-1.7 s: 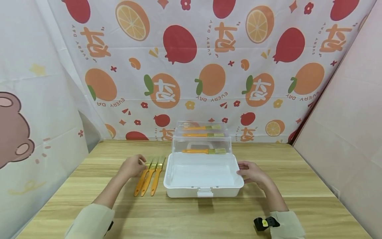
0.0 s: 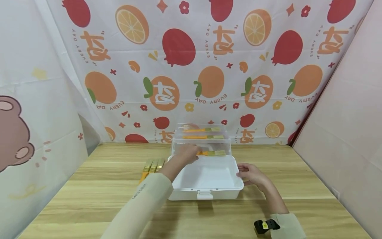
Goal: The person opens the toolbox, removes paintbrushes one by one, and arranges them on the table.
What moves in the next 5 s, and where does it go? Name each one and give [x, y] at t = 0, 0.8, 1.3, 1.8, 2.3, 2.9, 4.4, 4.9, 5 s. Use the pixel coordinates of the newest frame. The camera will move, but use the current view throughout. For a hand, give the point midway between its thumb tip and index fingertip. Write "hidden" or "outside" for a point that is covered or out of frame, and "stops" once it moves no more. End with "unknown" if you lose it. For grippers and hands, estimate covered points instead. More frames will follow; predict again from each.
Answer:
orange-handled paintbrush: [205, 153] [205, 153] [204, 153] [201, 151] [197, 149] [194, 149] [172, 152] [161, 154] [158, 155]
left hand: [190, 156] [189, 155] [187, 154] [183, 152] [178, 151] [173, 152] [150, 156] [141, 160] [139, 161]

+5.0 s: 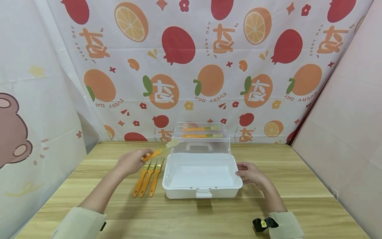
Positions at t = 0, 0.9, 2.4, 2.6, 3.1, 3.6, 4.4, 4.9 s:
orange-handled paintbrush: [157, 153] [145, 156] [132, 170] [132, 171] [133, 175] stops
left hand: [138, 159] [127, 165] [120, 173] [120, 175] [121, 179] stops

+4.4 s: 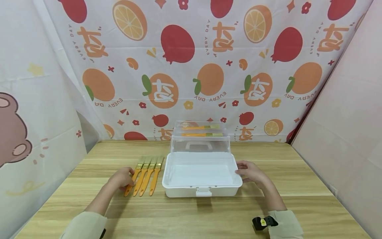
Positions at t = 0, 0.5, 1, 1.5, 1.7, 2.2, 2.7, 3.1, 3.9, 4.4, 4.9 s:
left hand: [122, 181] [122, 179] [128, 163] [143, 146] [150, 140] [170, 131] [184, 134] [186, 136] [184, 135] stops

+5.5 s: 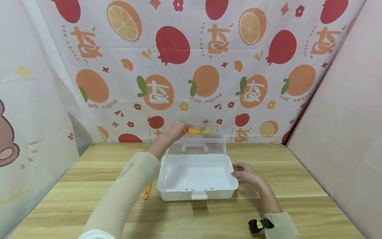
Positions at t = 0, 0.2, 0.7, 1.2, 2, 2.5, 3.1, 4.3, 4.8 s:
orange-handled paintbrush: [195, 131] [192, 131] [185, 132] [174, 138] [164, 144] [157, 151] [148, 154] [134, 159] [127, 164]
left hand: [178, 132] [174, 133] [165, 134] [154, 140] [145, 148] [139, 156] [128, 161] [115, 169] [112, 172]

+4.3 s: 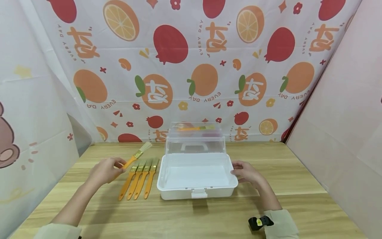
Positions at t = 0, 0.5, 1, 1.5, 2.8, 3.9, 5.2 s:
orange-handled paintbrush: [134, 159] [126, 164] [125, 165] [123, 169] [121, 177] [120, 180] hidden
left hand: [114, 169] [111, 171] [110, 173] [109, 175] [109, 180] [109, 182] [147, 128]

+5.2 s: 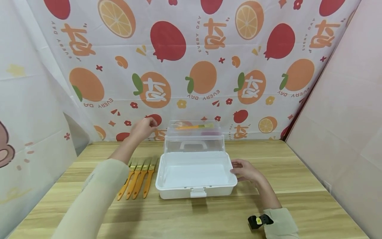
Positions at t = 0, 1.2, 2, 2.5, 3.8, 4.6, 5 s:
orange-handled paintbrush: [195, 127] [196, 128] [197, 128] [196, 127] [192, 126] [188, 125] [185, 127]
left hand: [145, 128] [178, 126] [177, 127] [178, 127] [176, 126] [169, 125] [165, 128]

